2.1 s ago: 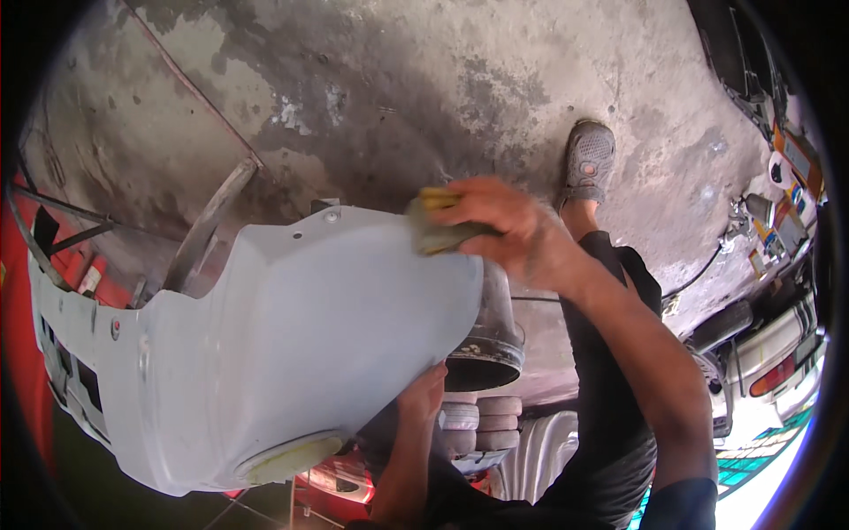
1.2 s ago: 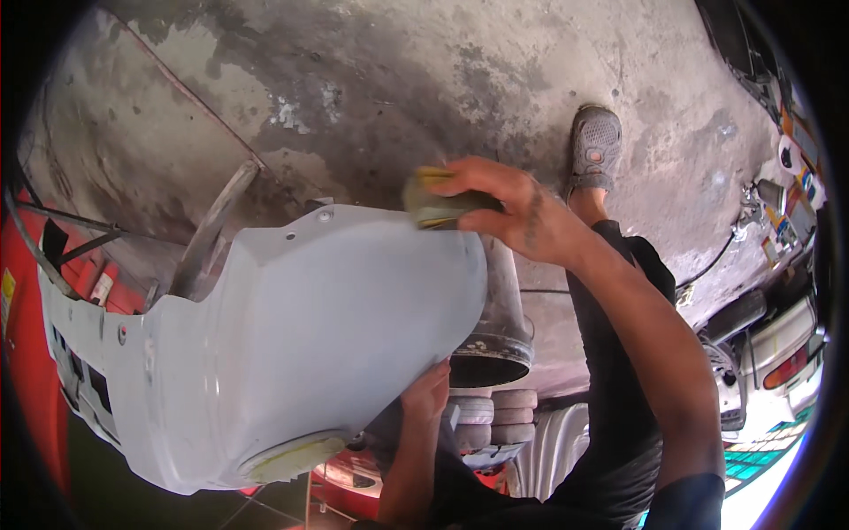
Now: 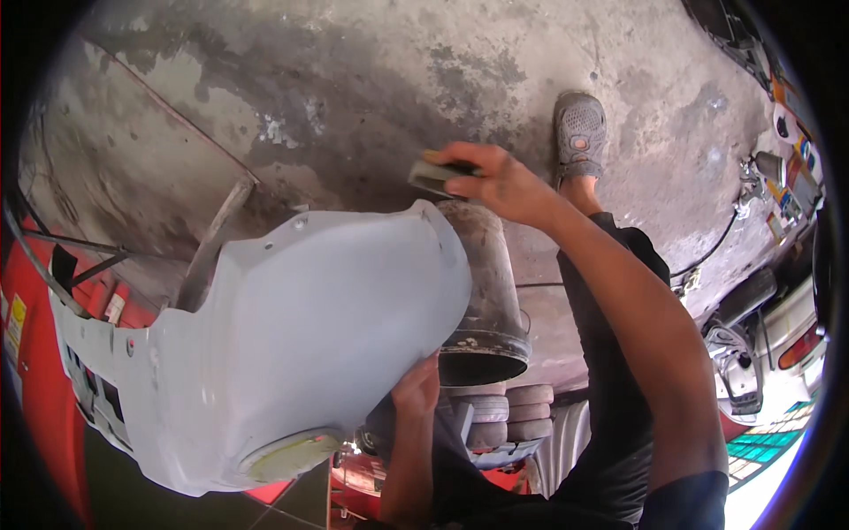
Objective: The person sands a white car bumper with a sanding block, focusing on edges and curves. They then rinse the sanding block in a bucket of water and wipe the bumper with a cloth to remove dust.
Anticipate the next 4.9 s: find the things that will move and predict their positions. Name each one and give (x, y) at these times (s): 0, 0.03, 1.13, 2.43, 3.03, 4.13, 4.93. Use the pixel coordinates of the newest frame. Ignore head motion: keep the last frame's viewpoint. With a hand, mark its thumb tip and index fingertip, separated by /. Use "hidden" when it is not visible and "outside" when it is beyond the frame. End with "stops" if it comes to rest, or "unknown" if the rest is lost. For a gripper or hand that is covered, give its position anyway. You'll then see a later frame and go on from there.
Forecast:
sanding block with sandpaper: (438, 178) (450, 180) (491, 277) (489, 417) (465, 300) stops
left hand: (427, 366)/(405, 327) (426, 366)/(405, 326) (452, 344)/(433, 320) (382, 429)/(382, 418) (500, 328)/(490, 312) (470, 332)/(450, 311) (457, 373)/(451, 363)
right hand: (460, 196)/(444, 167) (468, 198)/(452, 172) (506, 293)/(507, 243) (488, 419)/(502, 397) (512, 350)/(509, 330) (482, 327)/(477, 321) (443, 359)/(441, 350)

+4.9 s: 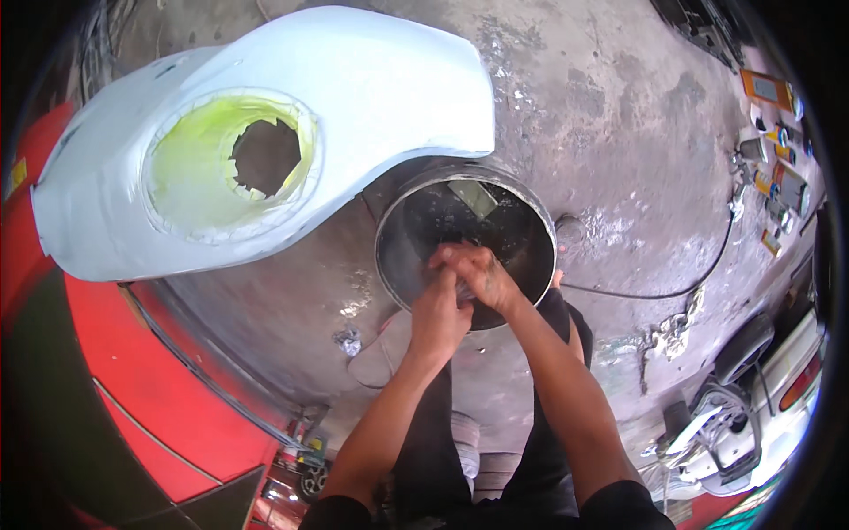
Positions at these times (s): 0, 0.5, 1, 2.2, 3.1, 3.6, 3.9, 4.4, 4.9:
purple-grey cloth: (463, 285) (468, 268) (475, 265) (469, 437) (460, 293) (469, 333) (476, 365) (463, 290) (595, 217)
dark water bucket: (466, 241) (466, 241) (466, 241) (466, 241) (466, 241) (466, 241) (466, 241) (466, 241) (483, 243)
left hand: (462, 294)/(458, 273) (471, 311)/(470, 285) (461, 280)/(466, 254) (432, 395)/(533, 409) (463, 230)/(475, 250) (419, 493)/(501, 494) (490, 323)/(489, 336) (455, 231)/(456, 241) (411, 271)/(391, 242)
right hand: (451, 258)/(446, 261) (482, 257)/(463, 246) (475, 296)/(475, 274) (481, 425)/(454, 422) (447, 313)/(454, 302) (483, 496)/(449, 501) (440, 404)/(438, 396) (457, 307)/(468, 285) (581, 246)/(582, 232)

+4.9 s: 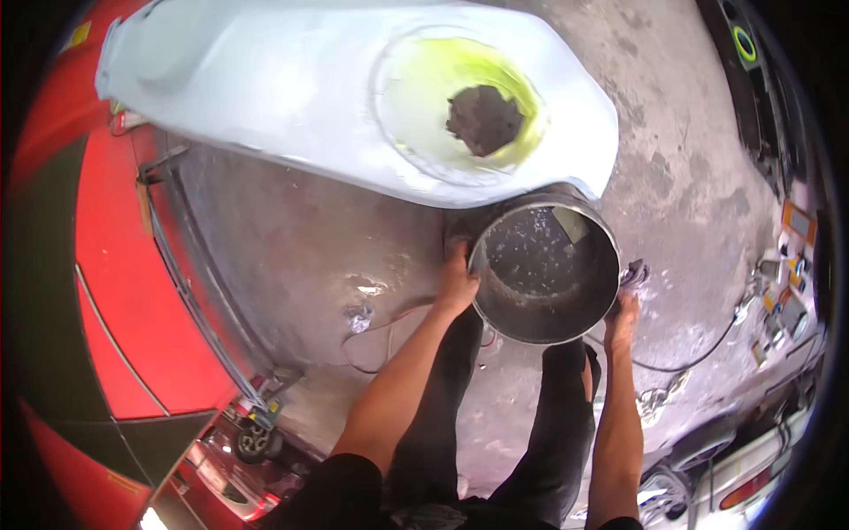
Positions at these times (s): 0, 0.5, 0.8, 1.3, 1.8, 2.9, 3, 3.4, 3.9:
purple-grey cloth: (634, 276) (571, 289) (444, 231) (423, 254) (495, 369) (248, 48) (270, 37) (450, 28) outside
dark water bucket: (544, 269) (447, 285) (362, 258) (321, 257) stops
left hand: (474, 273)/(463, 241) (380, 296)/(372, 261) (324, 286)/(318, 265) (342, 282)/(330, 273) (471, 410)/(471, 404) (249, 182)/(305, 151) (242, 166)/(290, 124) (262, 142)/(303, 113) (257, 150)/(295, 124)
right hand: (617, 296)/(619, 286) (548, 304)/(551, 294) (434, 257)/(443, 238) (414, 284)/(429, 261) (548, 365)/(543, 359) (244, 144)/(248, 68) (265, 101)/(275, 40) (430, 6)/(436, 14) (240, 9)/outside

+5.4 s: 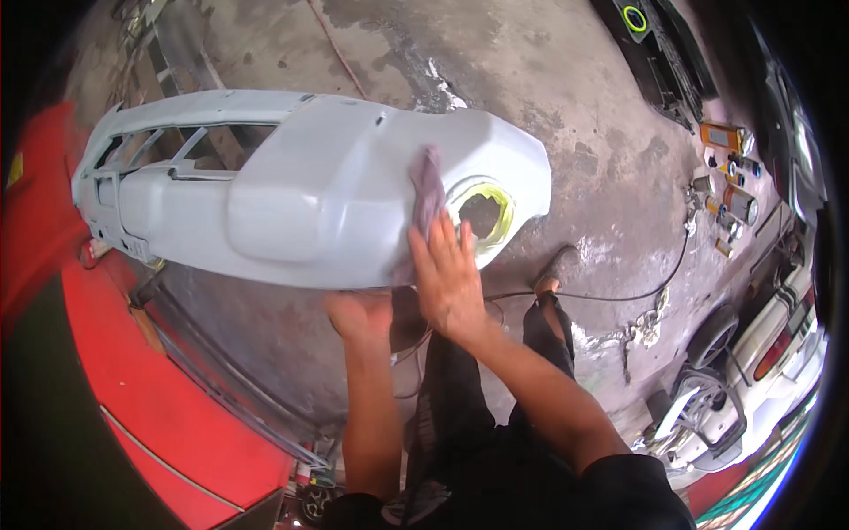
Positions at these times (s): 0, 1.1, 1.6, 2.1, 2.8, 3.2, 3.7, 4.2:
purple-grey cloth: (427, 199) (422, 241) (460, 287) (482, 281) (541, 201) (511, 205) (480, 183) (500, 147)
left hand: (325, 263)/(343, 238) (294, 284)/(332, 270) (299, 285)/(332, 268) (296, 294)/(323, 257) (445, 274)/(436, 246) (432, 278)/(426, 251) (444, 289)/(433, 256) (448, 294)/(455, 291)
right hand: (426, 271)/(422, 230) (454, 304)/(440, 279) (457, 297)/(459, 277) (488, 284)/(493, 269) (533, 215)/(538, 203) (509, 215)/(512, 212) (497, 206)/(502, 177) (511, 172)/(507, 159)

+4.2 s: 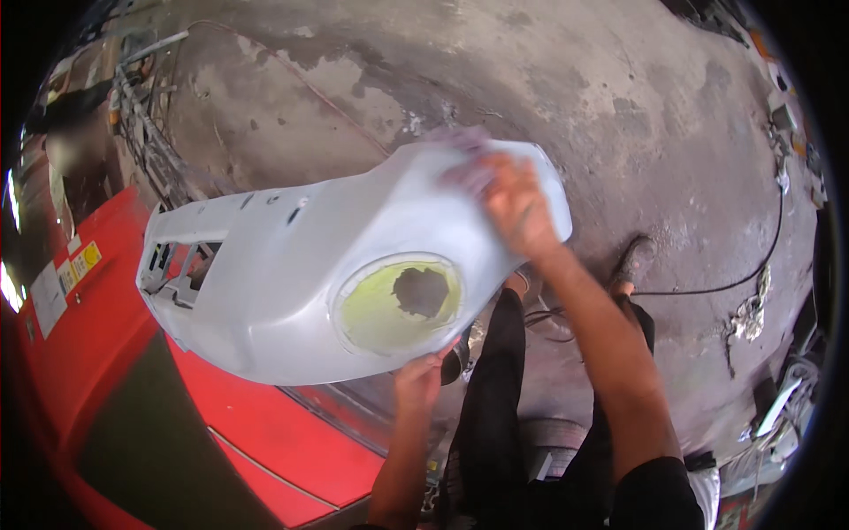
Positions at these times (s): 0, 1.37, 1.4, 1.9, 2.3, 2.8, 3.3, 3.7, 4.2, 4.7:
purple-grey cloth: (467, 162) (517, 136) (515, 127) (541, 151) (560, 177) (571, 218) (457, 331) (385, 412) (200, 311) (303, 334)
left hand: (428, 358)/(437, 354) (422, 364)/(410, 318) (422, 365)/(411, 318) (415, 368)/(407, 324) (413, 367)/(409, 324) (415, 360)/(410, 318) (419, 351)/(433, 317) (372, 402)/(376, 387) (232, 334)/(208, 314) (356, 366)/(356, 349)
right hand: (492, 191)/(482, 174) (523, 176)/(523, 156) (519, 162)/(518, 147) (550, 158)/(546, 155) (561, 183)/(557, 181) (565, 226)/(559, 223) (443, 359)/(449, 345) (417, 439)/(394, 417) (582, 468)/(588, 440) outside/(584, 512)

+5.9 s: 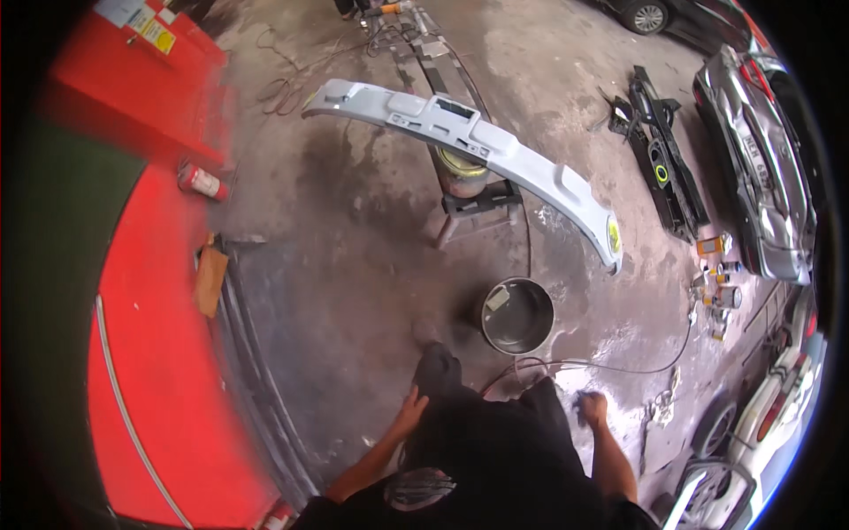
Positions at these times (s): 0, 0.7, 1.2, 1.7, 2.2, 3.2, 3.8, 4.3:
purple-grey cloth: (582, 409) (541, 168) (549, 168) (575, 175) (534, 161) (605, 206) (579, 267) (482, 178)
left hand: (434, 393)/(425, 383) (422, 216)/(422, 195) (456, 149)/(459, 129) (454, 151)/(458, 132) (453, 146)/(459, 129) (441, 141)/(447, 124) (439, 139)/(446, 123) (451, 145)/(456, 128)
right hand: (586, 394)/(583, 403) (539, 182)/(547, 162) (539, 189)/(545, 169) (547, 180)/(552, 170) (513, 185)/(526, 167) (589, 214)/(595, 204) (582, 265)/(582, 271) (475, 178)/(485, 181)

